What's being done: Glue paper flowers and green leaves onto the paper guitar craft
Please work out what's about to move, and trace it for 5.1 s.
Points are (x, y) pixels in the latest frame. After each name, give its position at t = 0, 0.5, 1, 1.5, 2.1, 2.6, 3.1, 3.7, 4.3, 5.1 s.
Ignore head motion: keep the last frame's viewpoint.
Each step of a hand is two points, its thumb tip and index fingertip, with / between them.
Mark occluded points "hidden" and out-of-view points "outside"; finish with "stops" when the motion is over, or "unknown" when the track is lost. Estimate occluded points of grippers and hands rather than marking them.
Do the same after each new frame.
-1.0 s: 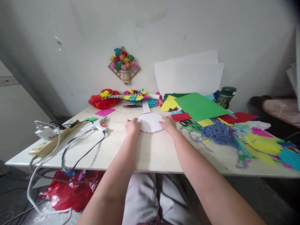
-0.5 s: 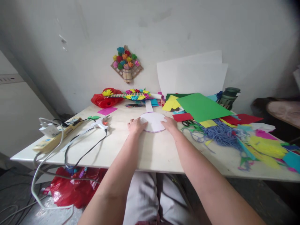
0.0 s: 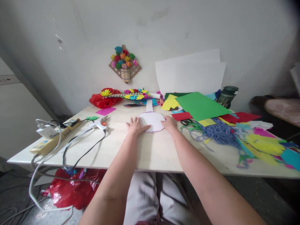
small red paper piece: (181, 116) (181, 116) (181, 116) (181, 116) (181, 116) (184, 115) (184, 110) (180, 113) (180, 113) (169, 113)
right hand: (162, 121)/(164, 118) (163, 120)/(163, 118) (152, 125)/(155, 118) (153, 123)/(156, 118) (155, 123)/(156, 118) (176, 114)/(175, 115) (176, 118)/(175, 113) (185, 116)/(184, 117) (184, 115)/(183, 115) (184, 98)/(184, 96)

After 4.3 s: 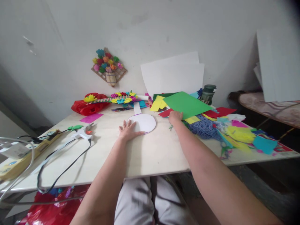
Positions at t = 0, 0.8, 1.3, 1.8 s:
small red paper piece: (166, 113) (156, 115) (152, 114) (152, 114)
thin wooden pencil: hidden (168, 100) (167, 102) (161, 107)
right hand: (171, 115)/(171, 115) (170, 99)/(169, 97) (167, 104)/(166, 101) (163, 104)/(161, 102)

